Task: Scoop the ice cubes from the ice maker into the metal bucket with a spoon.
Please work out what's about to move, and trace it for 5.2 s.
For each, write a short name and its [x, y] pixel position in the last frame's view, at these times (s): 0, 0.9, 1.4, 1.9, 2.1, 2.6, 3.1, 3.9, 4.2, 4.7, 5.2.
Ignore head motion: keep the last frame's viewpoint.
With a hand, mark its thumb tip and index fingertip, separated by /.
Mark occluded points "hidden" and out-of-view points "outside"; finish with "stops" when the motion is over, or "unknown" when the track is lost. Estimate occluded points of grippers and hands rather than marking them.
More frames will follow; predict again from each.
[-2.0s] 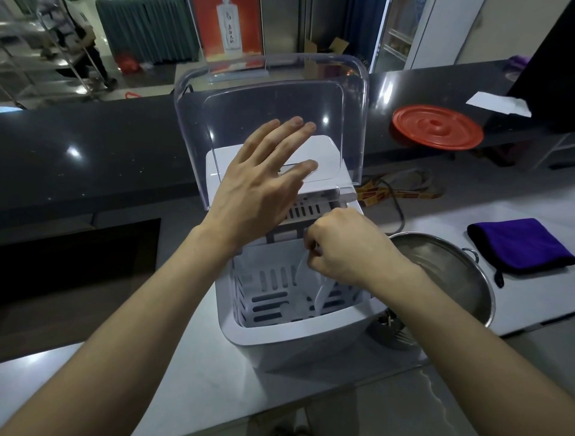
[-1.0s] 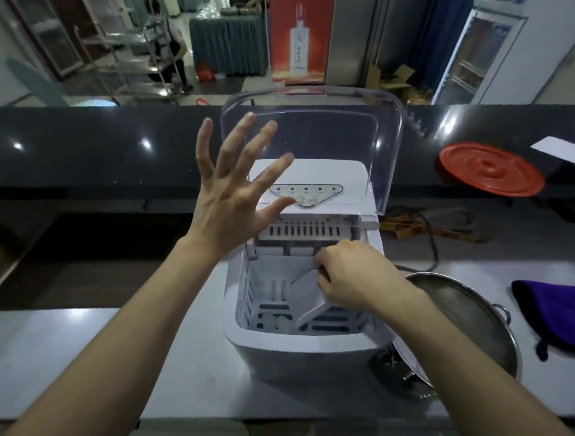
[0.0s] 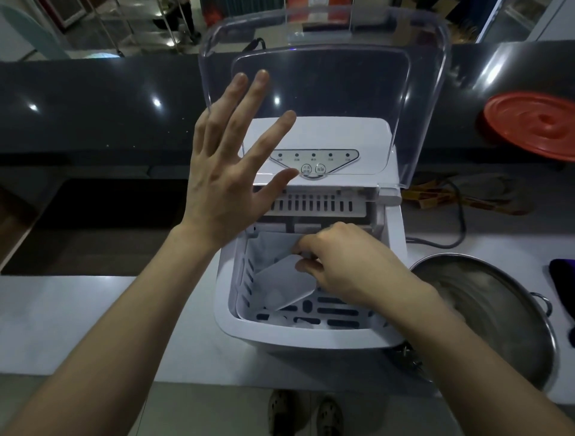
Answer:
white plastic ice scoop: [287, 282] [319, 295] [310, 287] [284, 286] [309, 283] [305, 297] [281, 297] [299, 263] [340, 247] [476, 265] [497, 318]
left hand: [289, 157]/[276, 107] [289, 158]/[276, 107] [290, 156]/[277, 107] [289, 155]/[277, 107] [290, 156]/[278, 107] [290, 156]/[277, 108] [290, 155]/[278, 107] [284, 145]/[278, 104] [322, 132]/[324, 95] [417, 142]/[417, 108] [440, 142]/[436, 113]
right hand: [295, 259]/[294, 253] [329, 263]/[316, 263] [328, 250]/[326, 261] [305, 264]/[295, 257] [332, 258]/[324, 260] [336, 267]/[329, 276] [305, 274]/[308, 276] [335, 236]/[319, 238] [380, 222]/[360, 227] [509, 257]/[490, 258] [545, 323]/[526, 316]

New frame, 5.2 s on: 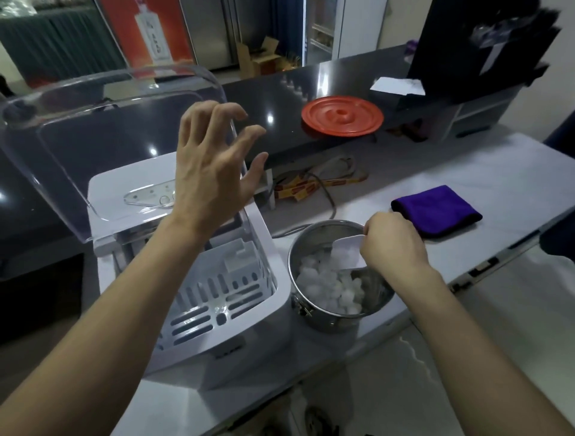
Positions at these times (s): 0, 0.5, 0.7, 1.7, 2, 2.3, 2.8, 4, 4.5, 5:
white plastic ice scoop: [349, 253] [332, 222] [319, 213] [335, 291] [339, 296] [339, 284] stops
white slotted ice basket: [214, 299] [214, 299] [214, 299] [214, 299] [214, 299] [214, 299] [214, 299] [214, 299] [202, 288] [194, 275]
left hand: [256, 146]/[245, 127] [240, 152]/[237, 135] [235, 156]/[236, 136] [239, 163]/[238, 143] [236, 166]/[236, 145] [219, 167]/[218, 145] [143, 193]/[139, 167] [170, 294]/[114, 212] [153, 295]/[122, 211] [140, 275]/[96, 203]
right hand: [383, 243]/[373, 244] [355, 201]/[354, 209] [344, 192]/[339, 198] [352, 277]/[344, 277] [352, 288]/[346, 275] [303, 221]/[302, 226] [252, 247]/[252, 237] [267, 249]/[251, 217] [261, 251]/[247, 216] [256, 227]/[262, 218]

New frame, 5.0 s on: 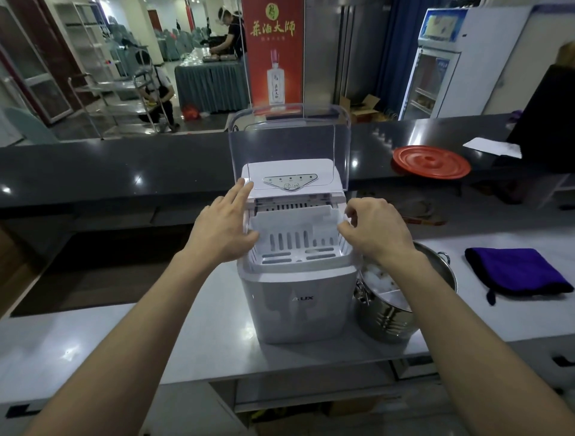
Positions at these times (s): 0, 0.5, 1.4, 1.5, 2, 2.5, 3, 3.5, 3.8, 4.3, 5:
white slotted ice basket: [296, 236] [298, 216] [306, 200] [305, 200] [302, 204] [301, 207] [301, 209] [304, 209] [312, 206] [346, 203] [366, 202]
left hand: [259, 229]/[251, 177] [253, 195]/[247, 158] [257, 183]/[251, 167] [256, 183]/[250, 170] [252, 183]/[249, 173] [247, 183]/[247, 178] [248, 180]/[244, 205] [250, 176]/[248, 203] [255, 172]/[255, 200] [286, 169]/[285, 195] [300, 181]/[300, 204]
right hand: [344, 219]/[349, 215] [354, 192]/[356, 198] [363, 176]/[370, 188] [362, 177]/[368, 189] [359, 181]/[364, 193] [358, 184]/[362, 196] [358, 188]/[362, 200] [359, 192]/[366, 202] [366, 188]/[373, 202] [418, 273]/[417, 271] [415, 293]/[408, 284]

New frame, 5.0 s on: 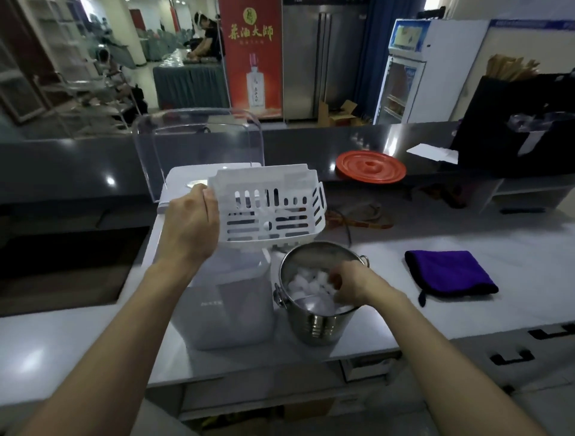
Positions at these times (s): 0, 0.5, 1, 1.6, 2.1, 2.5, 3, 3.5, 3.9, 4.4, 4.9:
white plastic ice scoop: [317, 303] [316, 302] [362, 250] [400, 213] [377, 214] [348, 232] [356, 225] [367, 214] [396, 179] [371, 226] [333, 290]
white slotted ice basket: [267, 206] [267, 209] [295, 207] [311, 219] [326, 230] [324, 230] [325, 228] [324, 221] [307, 205] [297, 203] [293, 202]
left hand: [203, 185]/[208, 207] [202, 194]/[206, 218] [230, 185]/[235, 205] [256, 188]/[255, 209] [279, 191]/[276, 212] [281, 194]/[278, 214] [279, 191]/[278, 212] [272, 189]/[270, 212] [247, 180]/[245, 202] [235, 179]/[236, 197] [230, 182]/[231, 196]
right hand: [339, 296]/[334, 287] [332, 300]/[331, 293] [379, 240]/[373, 239] [413, 212]/[404, 206] [392, 215]/[379, 212] [368, 233]/[350, 230] [378, 225]/[361, 222] [386, 214]/[374, 210] [416, 192]/[412, 183] [393, 234]/[385, 228] [351, 266]/[346, 269]

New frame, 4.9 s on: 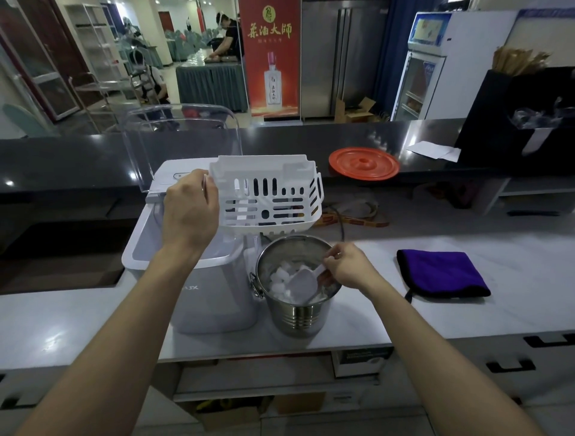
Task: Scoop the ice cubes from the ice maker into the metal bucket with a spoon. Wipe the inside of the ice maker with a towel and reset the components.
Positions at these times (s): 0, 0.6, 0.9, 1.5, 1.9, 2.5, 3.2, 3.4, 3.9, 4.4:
white plastic ice scoop: [305, 282] [296, 292] stops
white slotted ice basket: [266, 194] [271, 195] [281, 197] [306, 236] [299, 245] [299, 244] [304, 246] [304, 245] [297, 246] [297, 246]
left hand: [203, 174]/[207, 188] [210, 176]/[214, 190] [221, 177]/[226, 192] [263, 223]/[259, 219] [250, 244]/[250, 229] [261, 241]/[257, 232] [276, 225]/[268, 216] [284, 226]/[277, 215] [357, 212]/[350, 190] [410, 218]/[403, 199]
right hand: [330, 261]/[326, 263] [325, 265]/[318, 265] [352, 214]/[341, 219] [354, 232]/[353, 239] [342, 237]/[342, 244] [340, 240]/[342, 244] [344, 228]/[351, 234] [344, 229]/[352, 234] [399, 222]/[397, 227] [424, 264]/[432, 252]

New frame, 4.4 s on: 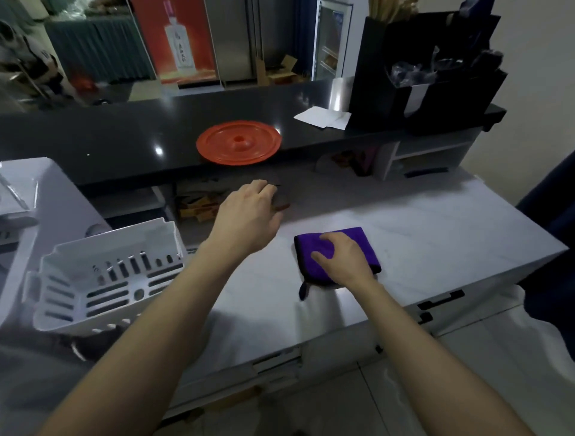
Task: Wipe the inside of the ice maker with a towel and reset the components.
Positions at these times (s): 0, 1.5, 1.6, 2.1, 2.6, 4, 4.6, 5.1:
purple towel with black trim: [336, 254] [192, 148] [157, 160] outside outside outside outside outside
left hand: [279, 211]/[272, 187] [216, 164]/[204, 126] [196, 168]/[175, 131] outside outside outside outside outside
right hand: [314, 252]/[324, 236] [221, 132]/[224, 130] [197, 130]/[198, 134] [29, 154]/[28, 172] outside outside outside outside

